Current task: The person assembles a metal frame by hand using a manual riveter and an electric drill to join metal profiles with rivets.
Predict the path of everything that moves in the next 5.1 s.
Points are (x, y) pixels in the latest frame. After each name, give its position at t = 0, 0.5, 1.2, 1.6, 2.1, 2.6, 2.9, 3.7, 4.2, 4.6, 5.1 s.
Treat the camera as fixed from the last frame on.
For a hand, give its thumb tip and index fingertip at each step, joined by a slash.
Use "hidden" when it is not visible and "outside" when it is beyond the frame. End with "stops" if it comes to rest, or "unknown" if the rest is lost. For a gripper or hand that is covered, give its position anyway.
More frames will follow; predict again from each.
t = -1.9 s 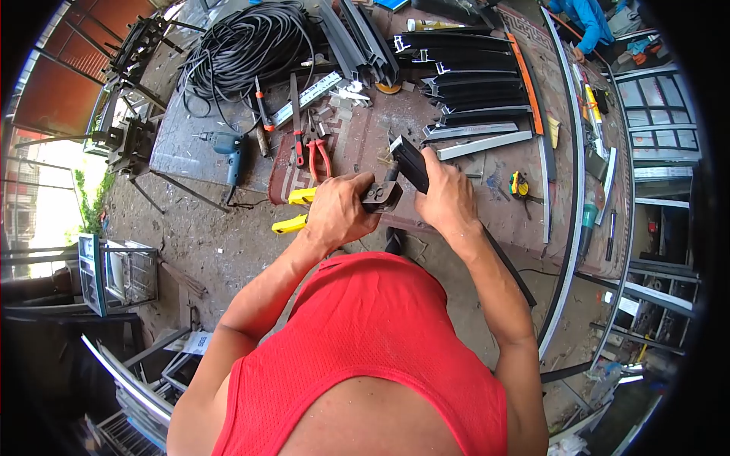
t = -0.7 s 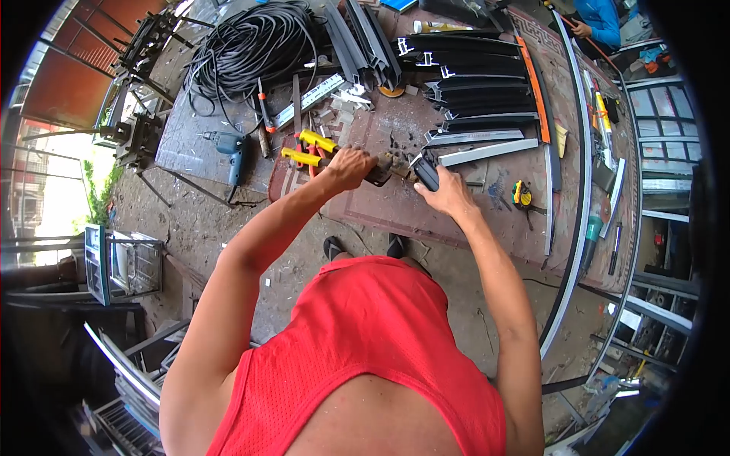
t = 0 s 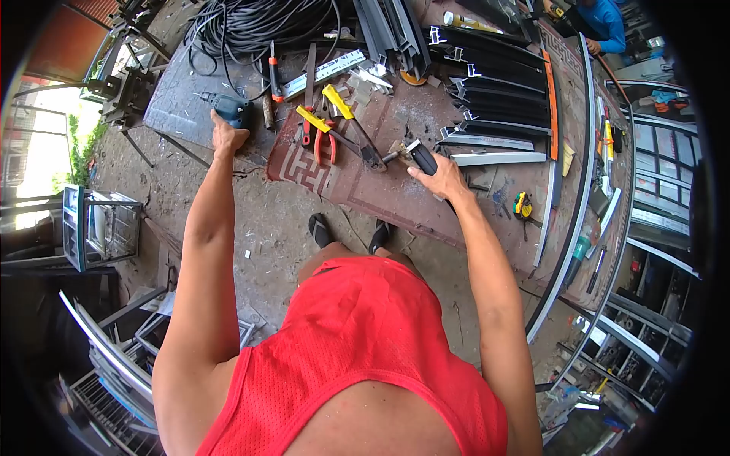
yellow-handled hand riveter: (347, 129) (347, 129) (347, 129) (347, 129) (347, 129) (347, 129) (347, 129) (350, 134) (440, 177) (435, 174) (415, 162)
blue electric drill: (230, 109) (253, 143) (380, 198) (382, 191) (386, 184) (310, 161) (230, 122) (218, 104) stops
black metal profile: (449, 192) (447, 191) (456, 209) (456, 212) (457, 210) (444, 194) (448, 236) (449, 244) (481, 256) (481, 252) (461, 247)
left hand: (244, 131)/(212, 114) (272, 184)/(254, 147) (386, 230)/(370, 177) (390, 219)/(374, 170) (392, 213)/(382, 163) (333, 190)/(297, 138) (235, 129)/(209, 111) (358, 160)/(376, 154) (459, 196)/(448, 182) (452, 188)/(445, 176) (422, 179)/(430, 168)
right hand: (411, 172)/(425, 162) (421, 173)/(426, 161) (423, 176)/(426, 162) (423, 176)/(426, 162) (422, 176)/(426, 163) (418, 174)/(427, 162) (440, 168)/(449, 158) (463, 167)/(459, 158) (507, 177)/(505, 164) (497, 180)/(501, 164) (436, 188)/(468, 166)

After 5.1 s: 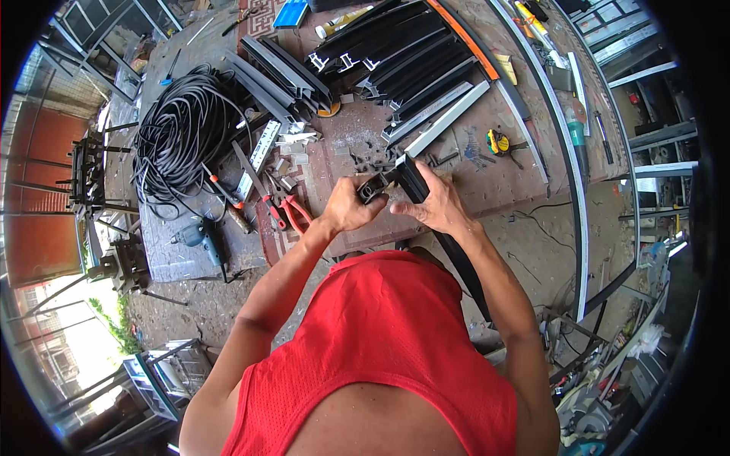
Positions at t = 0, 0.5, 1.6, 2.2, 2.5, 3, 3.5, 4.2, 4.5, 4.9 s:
yellow-handled hand riveter: (367, 192) (372, 204) (391, 212) (393, 216) (390, 214) (398, 213) (325, 170) (320, 173) stops
black metal profile: (449, 237) (434, 226) (440, 233) (444, 235) (445, 231) (452, 252) (534, 159) (220, 89) (170, 102) (179, 111)
left hand: (382, 202)/(384, 185) (385, 221)/(374, 190) (392, 228)/(378, 218) (401, 232)/(387, 218) (379, 231)/(371, 213) (408, 231)/(387, 222) (336, 178)/(317, 177) (249, 130)/(232, 130) (192, 115)/(178, 112) (272, 90)/(267, 108)
right hand: (392, 207)/(413, 161) (385, 198)/(415, 157) (403, 200)/(430, 175) (410, 208)/(438, 179) (411, 205)/(440, 178) (425, 228)/(453, 205) (525, 170)/(523, 171) (377, 163)/(363, 160) (437, 217)/(432, 211) (441, 214)/(437, 207)

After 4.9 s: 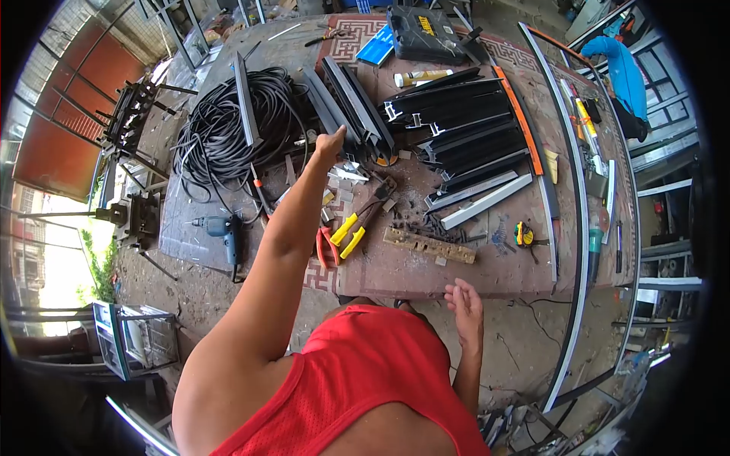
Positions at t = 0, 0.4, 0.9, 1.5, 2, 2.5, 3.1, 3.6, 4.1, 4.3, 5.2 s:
black metal profile: (323, 106) (301, 126) (316, 153) (466, 267) (458, 260) (443, 273) (446, 272) (447, 273) (447, 274) (449, 274) (441, 272)
wooden block: (429, 245) (429, 245) (429, 255) (412, 260) (412, 260) (412, 260) (412, 260) hidden hidden hidden hidden
small aluminium angle bracket: hidden hidden hidden hidden hidden hidden (346, 184) (371, 237) (376, 249) stops
left hand: (342, 122)/(330, 136) (300, 156)/(285, 155) (322, 216)/(301, 207) (393, 282)/(393, 243) (382, 252)/(368, 232) (329, 211)/(326, 202) (348, 197)/(353, 192) (369, 233)/(363, 224) (378, 251)/(373, 244) (380, 252)/(375, 244) (379, 261)/(371, 250)
right hand: (458, 288)/(456, 281) (445, 281)/(446, 271) (421, 260)/(420, 240) (436, 268)/(438, 238) (421, 263)/(418, 236) (391, 268)/(399, 241) (393, 272)/(394, 248) (392, 272)/(396, 248) (392, 273)/(395, 248) (390, 273)/(393, 248) (379, 267)/(381, 247)

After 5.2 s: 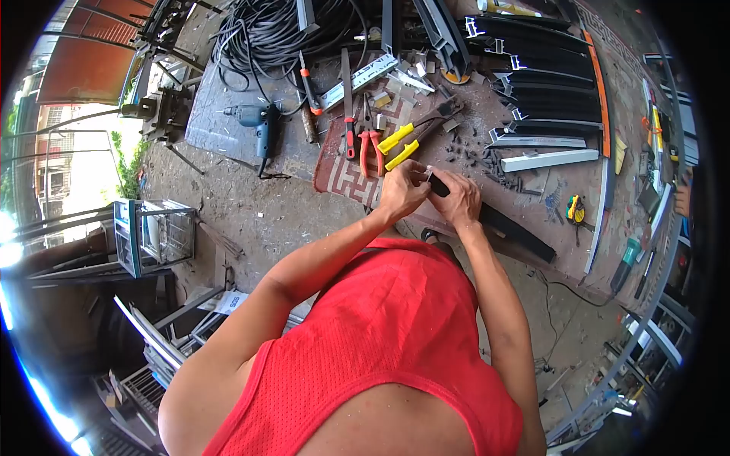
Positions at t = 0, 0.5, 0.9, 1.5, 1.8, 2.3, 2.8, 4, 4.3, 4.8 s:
yellow-handled hand riveter: (415, 131) (418, 117) (414, 108) (414, 108) (414, 108) (414, 108) (414, 108) (430, 118) (431, 111) (426, 114)
black metal profile: (306, 14) (306, 14) (306, 14) (306, 14) (306, 14) (306, 14) (306, 14) (306, 14) (306, 14) outside
red-handled pliers: (370, 144) (370, 144) (359, 129) (333, 133) (367, 173) (402, 164) (409, 158) (367, 157) stops
left hand: (428, 183)/(421, 169) (396, 137)/(395, 116) (367, 147)/(348, 121) (334, 147)/(323, 124) (354, 183)/(357, 167) (387, 165)/(398, 162) (392, 159)/(410, 149) (417, 135)/(418, 115) (422, 111)/(411, 105) (309, 8)/(306, 9)
right hand: (426, 190)/(433, 169) (424, 188)/(433, 170) (423, 187)/(433, 169) (423, 187)/(431, 169) (424, 186)/(433, 170) (423, 188)/(434, 171) (424, 190)/(436, 173) (426, 192)/(438, 174) (421, 190)/(433, 170) (451, 190)/(474, 175)

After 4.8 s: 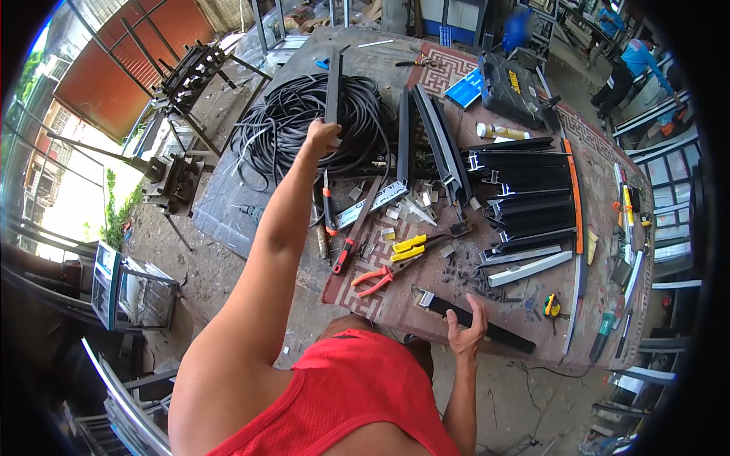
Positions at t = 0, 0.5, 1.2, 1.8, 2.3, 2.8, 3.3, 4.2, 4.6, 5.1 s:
black metal profile: (333, 93) (324, 134) (296, 116) (309, 121) stops
thin silver metal strip: (420, 212) (420, 212) (420, 212) (420, 212) (429, 263) (414, 293) (415, 294) hidden hidden hidden
left hand: (340, 129)/(336, 128) (291, 168)/(317, 179) (283, 147)/(301, 157) (408, 228)/(414, 217) (419, 266)/(420, 261) (411, 296)/(416, 292) (419, 294)/(422, 289) (448, 266)/(439, 291) (439, 261)/(434, 260) (293, 238)/(254, 224)
right hand: (451, 310)/(470, 297) (430, 300)/(440, 290) (430, 324)/(438, 316) (441, 344)/(450, 338) (428, 309)/(439, 287) (423, 306)/(435, 290) (422, 306)/(434, 291) (427, 308)/(434, 293) (424, 306)/(438, 290) (419, 309)/(441, 292)

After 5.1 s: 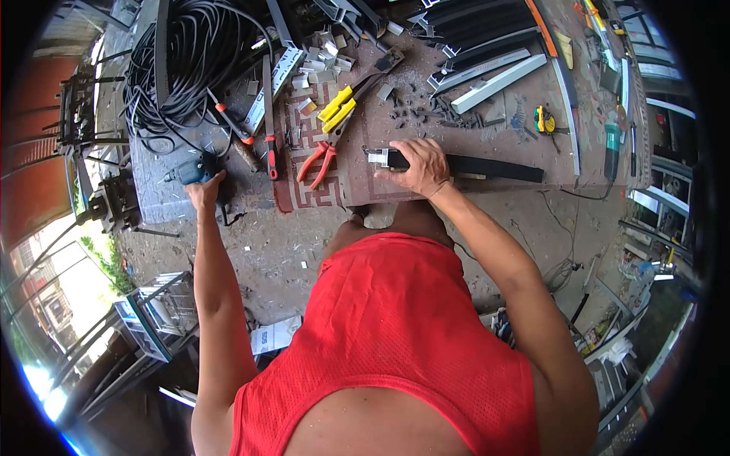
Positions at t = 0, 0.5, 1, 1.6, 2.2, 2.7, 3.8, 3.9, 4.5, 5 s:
blue electric drill: (195, 171) (194, 186) (308, 190) (330, 201) (330, 194) (374, 208) (400, 186) (400, 183) (412, 186) (415, 177)
black metal profile: (463, 165) (467, 163) (468, 163) (457, 166) (456, 165) (454, 164) stops
left hand: (222, 171)/(185, 183) (217, 224)/(207, 205) (328, 220)/(308, 213) (353, 230)/(312, 204) (356, 214)/(311, 195) (413, 246)/(341, 205) (426, 204)/(371, 186) (428, 199)/(372, 182) (441, 214)/(383, 177) (446, 203)/(386, 170)
right hand: (380, 174)/(396, 143) (384, 163)/(397, 151) (385, 163)/(395, 149) (407, 172)/(382, 152) (406, 171)/(387, 155) (403, 168)/(387, 161) (403, 164)/(388, 159) stops

